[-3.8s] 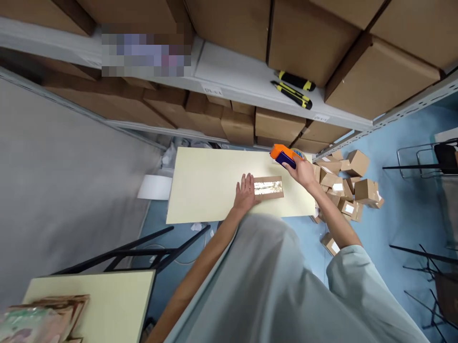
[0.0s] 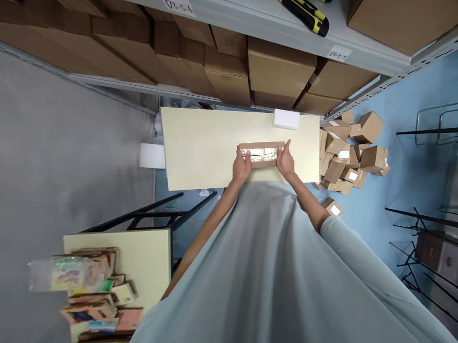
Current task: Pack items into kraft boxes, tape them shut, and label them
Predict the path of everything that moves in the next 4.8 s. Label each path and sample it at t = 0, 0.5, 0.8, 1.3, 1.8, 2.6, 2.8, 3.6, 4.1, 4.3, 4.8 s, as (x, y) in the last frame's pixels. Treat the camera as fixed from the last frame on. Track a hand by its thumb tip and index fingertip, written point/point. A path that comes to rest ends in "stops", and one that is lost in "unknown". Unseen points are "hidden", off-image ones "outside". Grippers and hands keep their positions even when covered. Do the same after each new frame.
small kraft box: (261, 155) (255, 145) (253, 153) stops
white adhesive label: hidden hidden hidden hidden hidden hidden hidden hidden (274, 107) (263, 111) (259, 113)
right hand: (278, 146)/(285, 139) (276, 156)/(273, 154) (272, 160)/(272, 160) (273, 161)/(270, 155) (271, 161)/(270, 157) (296, 124)/(298, 124) (293, 126)/(293, 126) (297, 125)/(296, 121) (285, 123)/(282, 121) (276, 122)/(277, 121) (274, 126)/(278, 121)

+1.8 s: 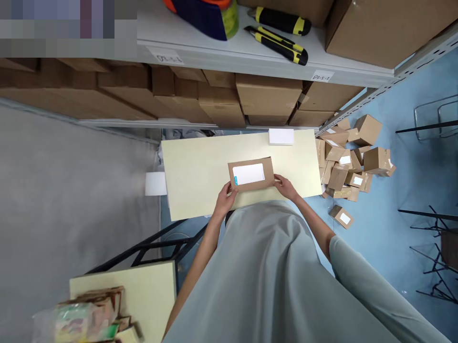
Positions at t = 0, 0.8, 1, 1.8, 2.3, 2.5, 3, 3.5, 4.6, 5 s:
white adhesive label: hidden hidden hidden hidden (269, 127) (259, 132) (255, 134) (255, 135) (234, 147) (224, 153)
left hand: (238, 187)/(235, 180) (279, 145)/(281, 141) (277, 143)/(279, 146) unknown
right hand: (271, 180)/(270, 175) (293, 139)/(294, 138) (290, 142)/(290, 141) (294, 141)/(293, 137) (281, 139)/(279, 138) (272, 140)/(273, 138) (271, 143)/(275, 138) stops

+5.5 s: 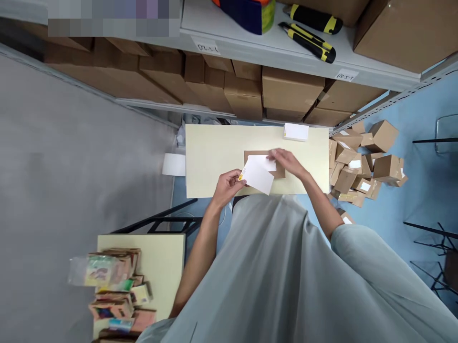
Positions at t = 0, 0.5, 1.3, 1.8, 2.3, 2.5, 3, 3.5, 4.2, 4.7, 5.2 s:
white adhesive label: (258, 174) (265, 179) (269, 168) (269, 169) (261, 190) (262, 184) (273, 182) (278, 176) (267, 167) (242, 170) (242, 165)
label backing paper: hidden hidden hidden hidden hidden hidden (253, 186) (230, 180) (173, 159) hidden hidden
left hand: (249, 181)/(242, 183) (255, 181)/(254, 181) (256, 195)/(254, 196) (259, 196)/(255, 196) (265, 195)/(264, 196) (267, 197)/(266, 198) (241, 189)/(238, 191) (207, 182)/(203, 185) (175, 167)/(173, 172) unknown
right hand: (269, 150)/(269, 154) (273, 178)/(279, 180) (275, 176)/(280, 178) (274, 176)/(278, 177) (262, 196)/(265, 197) (269, 192)/(270, 196) (291, 182)/(291, 184) (301, 178)/(301, 179) (277, 174)/(277, 175) (250, 176)/(253, 179) (249, 173)/(251, 176)

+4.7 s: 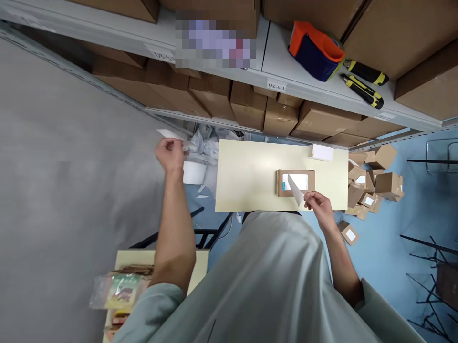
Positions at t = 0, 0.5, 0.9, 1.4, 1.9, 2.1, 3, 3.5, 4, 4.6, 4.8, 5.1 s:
white adhesive label: (296, 191) (296, 187) (305, 190) (312, 196) (322, 201) (322, 202) (312, 217) (322, 199) (330, 196) (337, 194) (335, 203) (317, 200)
right hand: (305, 198)/(305, 200) (304, 195)/(303, 197) (309, 203)/(306, 205) (315, 213)/(314, 211) (332, 204)/(328, 203) (332, 204)/(327, 203) (324, 218)/(320, 221) (333, 200)/(330, 203) (344, 199)/(336, 201) (329, 196)/(328, 203) (334, 200)/(327, 203) (327, 196)/(326, 199)

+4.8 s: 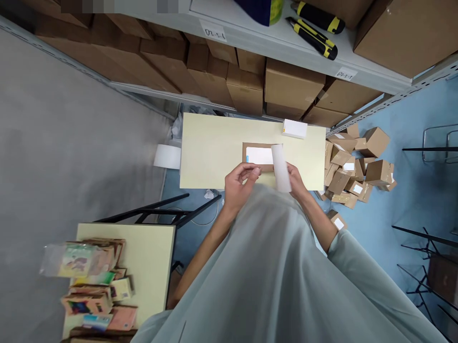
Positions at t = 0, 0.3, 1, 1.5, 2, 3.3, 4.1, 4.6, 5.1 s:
white adhesive label: (281, 169) (264, 167) (260, 155) stops
left hand: (260, 169)/(259, 170) (260, 173)/(255, 178) (260, 160)/(259, 164) (261, 160)/(259, 165) (260, 162)/(261, 167) (253, 159)/(250, 146) (255, 158)/(251, 145) (256, 171)/(257, 157) (242, 166)/(244, 156)
right hand: (275, 162)/(277, 171) (272, 161)/(277, 167) (261, 146)/(261, 149) (260, 147)/(260, 150) (260, 148)/(260, 145) (269, 161)/(270, 147) (267, 161)/(269, 148) (270, 164)/(271, 150) (269, 160)/(271, 152)

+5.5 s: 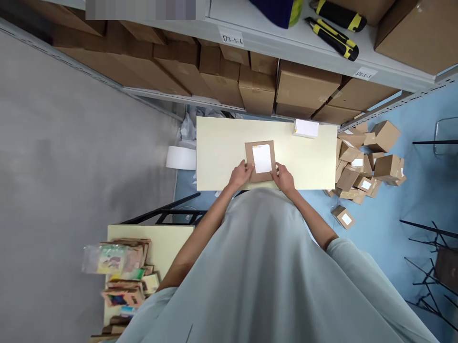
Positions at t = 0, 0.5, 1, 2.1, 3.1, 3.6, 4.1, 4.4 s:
small kraft box: (261, 161) (262, 164) (264, 165) (265, 149) (283, 158) (270, 158) (252, 155) (250, 155)
white adhesive label: (262, 158) (263, 161) hidden (266, 146) (270, 153) (271, 155) hidden hidden
left hand: (253, 166)/(246, 160) (252, 185)/(252, 174) (247, 165)/(249, 162) (255, 175)/(255, 168) (283, 183)/(287, 175) (260, 172)/(259, 162) (243, 166)/(243, 159) (240, 167)/(242, 161)
right hand: (272, 171)/(275, 164) (270, 178)/(273, 174) (275, 164)/(279, 167) (284, 170)/(280, 162) unknown

